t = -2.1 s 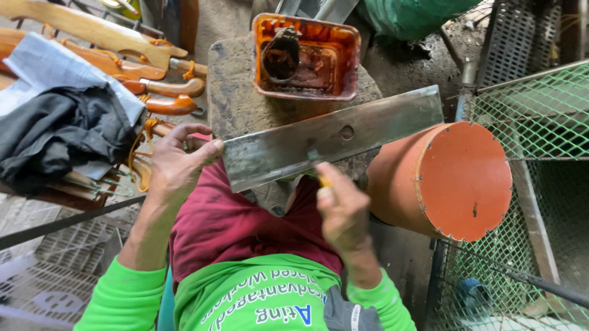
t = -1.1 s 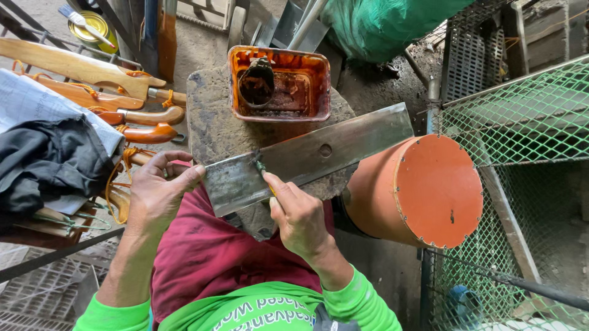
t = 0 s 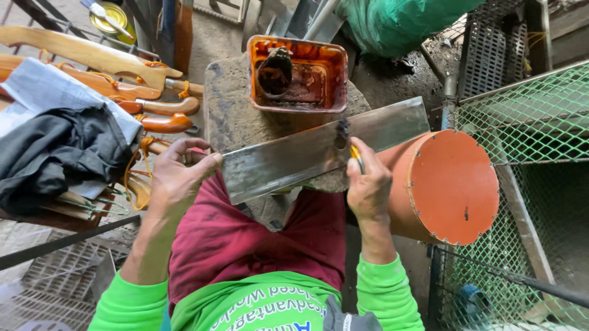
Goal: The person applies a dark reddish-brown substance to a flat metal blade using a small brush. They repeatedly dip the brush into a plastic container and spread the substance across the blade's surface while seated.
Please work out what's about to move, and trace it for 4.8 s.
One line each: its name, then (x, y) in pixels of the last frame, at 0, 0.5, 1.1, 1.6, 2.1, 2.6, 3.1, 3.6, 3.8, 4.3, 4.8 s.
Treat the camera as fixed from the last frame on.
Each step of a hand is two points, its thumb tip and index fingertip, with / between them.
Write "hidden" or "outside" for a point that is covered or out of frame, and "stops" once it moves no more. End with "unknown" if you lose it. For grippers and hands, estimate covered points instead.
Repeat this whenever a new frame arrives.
small yellow-handled brush: (353, 149) (352, 151) (316, 181) (333, 174) (332, 176) (325, 183) (353, 179) (331, 175) (299, 190) (349, 158) (363, 143)
right hand: (348, 158)/(347, 134) (350, 160)/(351, 138) (325, 192)/(322, 165) (334, 190)/(332, 165) (333, 191)/(333, 163) (335, 192)/(331, 169) (351, 193)/(349, 171) (331, 191)/(331, 166) (308, 202)/(306, 175) (348, 172)/(349, 148) (358, 152)/(361, 128)

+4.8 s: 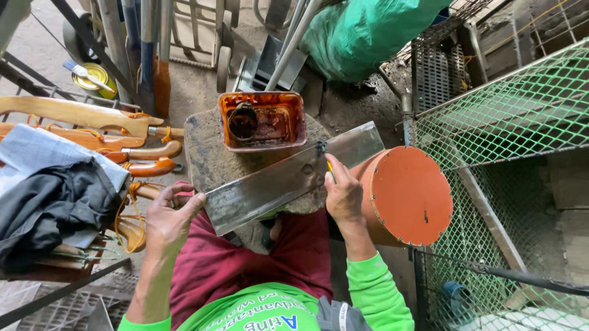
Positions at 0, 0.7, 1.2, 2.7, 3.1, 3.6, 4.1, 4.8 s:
flat steel blade with center hole: (297, 175) (298, 172) (299, 171) (294, 172) (294, 172) (294, 172) (301, 184) (301, 190)
small yellow-handled brush: (329, 164) (291, 217) (266, 225) (212, 207) (276, 195) (290, 214) (324, 215) (338, 256)
left hand: (201, 196)/(193, 187) (203, 194)/(195, 184) (204, 193)/(197, 185) (181, 222)/(183, 218) (187, 238)/(177, 226) (206, 239)/(200, 219) (209, 234)/(217, 220) (211, 237)/(226, 228)
right hand: (325, 172)/(325, 151) (304, 226)/(299, 204) (278, 235)/(269, 215) (228, 221)/(212, 200) (284, 207)/(275, 183) (297, 226)/(291, 204) (325, 226)/(321, 204) (341, 267)/(336, 246)

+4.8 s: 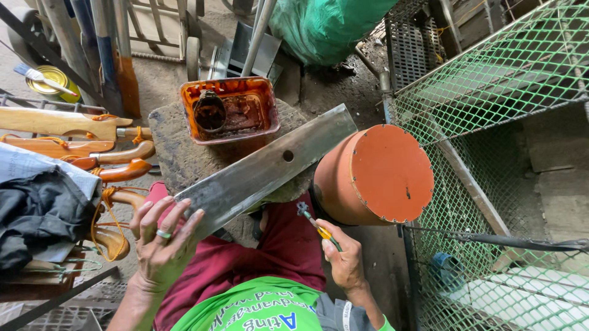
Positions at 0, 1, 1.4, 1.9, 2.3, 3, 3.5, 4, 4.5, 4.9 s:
flat steel blade with center hole: (274, 165) (263, 158) (258, 164) (249, 169) (248, 165) (245, 160) (241, 162) (238, 161) (234, 155) (236, 156)
small yellow-handled brush: (320, 229) (313, 231) (313, 232) (311, 229) (323, 204) (331, 146) (336, 143) (334, 137) (308, 153) (315, 138)
left hand: (186, 223)/(200, 211) (198, 244)/(193, 236) (187, 253)/(180, 244) (155, 228)/(151, 216) (109, 203)/(107, 199) (217, 226)/(209, 214) (219, 223)/(213, 211) (240, 216)/(236, 200) (202, 210)/(187, 193) (190, 205)/(174, 189)
right hand: (324, 240)/(318, 220) (319, 242)/(312, 224) (319, 243)/(311, 225) (318, 241)/(310, 222) (328, 215)/(320, 196) (329, 151)/(323, 140) (342, 153)/(334, 137) (337, 147)/(338, 130) (316, 165)/(310, 146) (324, 149)/(320, 131)

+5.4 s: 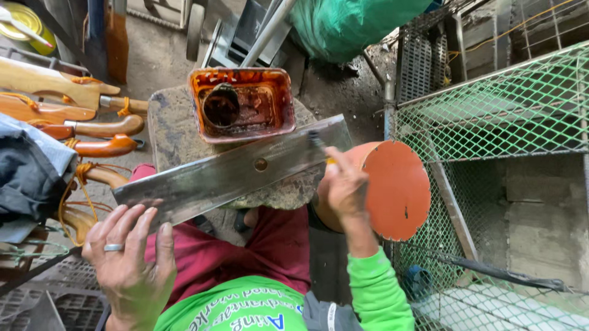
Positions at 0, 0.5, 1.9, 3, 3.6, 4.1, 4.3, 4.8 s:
small yellow-handled brush: (329, 158) (318, 163) (334, 151) (330, 168) (337, 168) (339, 169) (353, 156) (323, 185)
left hand: (167, 227)/(151, 211) (168, 231)/(152, 213) (161, 230)/(143, 214) (171, 236)/(153, 219) stops
right hand: (334, 162)/(331, 145) (322, 178)/(323, 156) (334, 150)/(333, 142) (331, 177)/(331, 155) (335, 179)/(336, 158) (343, 170)/(346, 150) (344, 172)/(351, 153) (325, 191)/(329, 167)

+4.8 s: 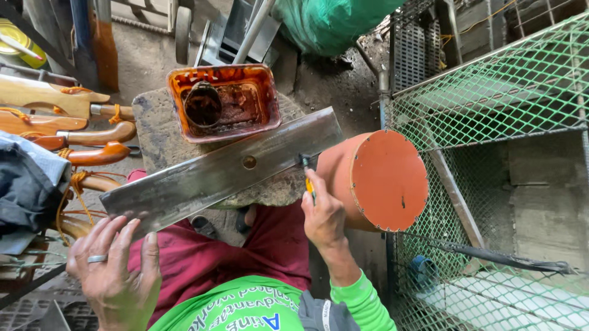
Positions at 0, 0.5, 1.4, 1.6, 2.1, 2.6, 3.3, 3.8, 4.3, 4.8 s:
small yellow-handled brush: (308, 183) (285, 177) (287, 159) (330, 132) (296, 155) (260, 163) (340, 125) (320, 143) (333, 127) (325, 145)
left hand: (154, 236)/(135, 227) (153, 239)/(133, 224) (152, 237)/(133, 224) (149, 238)/(131, 227) (149, 238)/(131, 226) (149, 239)/(129, 225) (146, 242)/(126, 228) (146, 241)/(128, 227) (145, 242)/(124, 232) (145, 241)/(127, 232)
right hand: (311, 189)/(313, 165) (291, 185)/(292, 160) (296, 164)/(296, 139) (324, 144)/(326, 123) (294, 164)/(297, 139) (270, 178)/(266, 152) (337, 133)/(339, 113) (319, 154)/(320, 130) (327, 144)/(329, 124) (326, 150)/(330, 125)

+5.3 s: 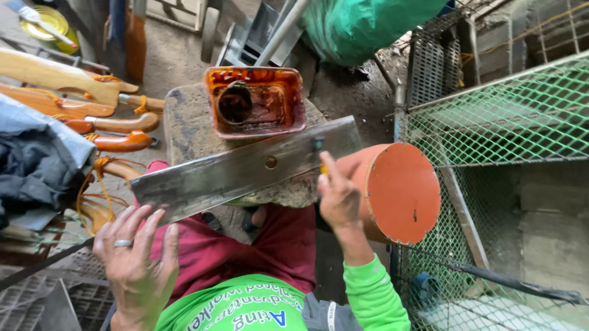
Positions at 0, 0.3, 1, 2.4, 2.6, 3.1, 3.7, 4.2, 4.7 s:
flat steel blade with center hole: (255, 167) (250, 165) (239, 166) (239, 159) (241, 159) (221, 163) (216, 167) (227, 172) (265, 179)
small yellow-handled brush: (323, 166) (246, 185) (223, 173) (171, 195) (194, 180) (153, 180) (159, 181) (259, 173) (259, 222)
left hand: (174, 230)/(159, 214) (177, 225)/(162, 208) (163, 227)/(146, 212) (157, 231)/(139, 215) (157, 230)/(138, 216) (161, 233)/(144, 218) (163, 238)/(147, 221) (191, 219)/(181, 202) (223, 194)/(234, 177)
right hand: (322, 178)/(324, 155) (257, 203)/(250, 176) (231, 194)/(212, 168) (200, 205)/(174, 184) (209, 197)/(180, 177) (183, 195)/(148, 178) (179, 194)/(143, 177) (263, 183)/(250, 157) (268, 237)/(257, 212)

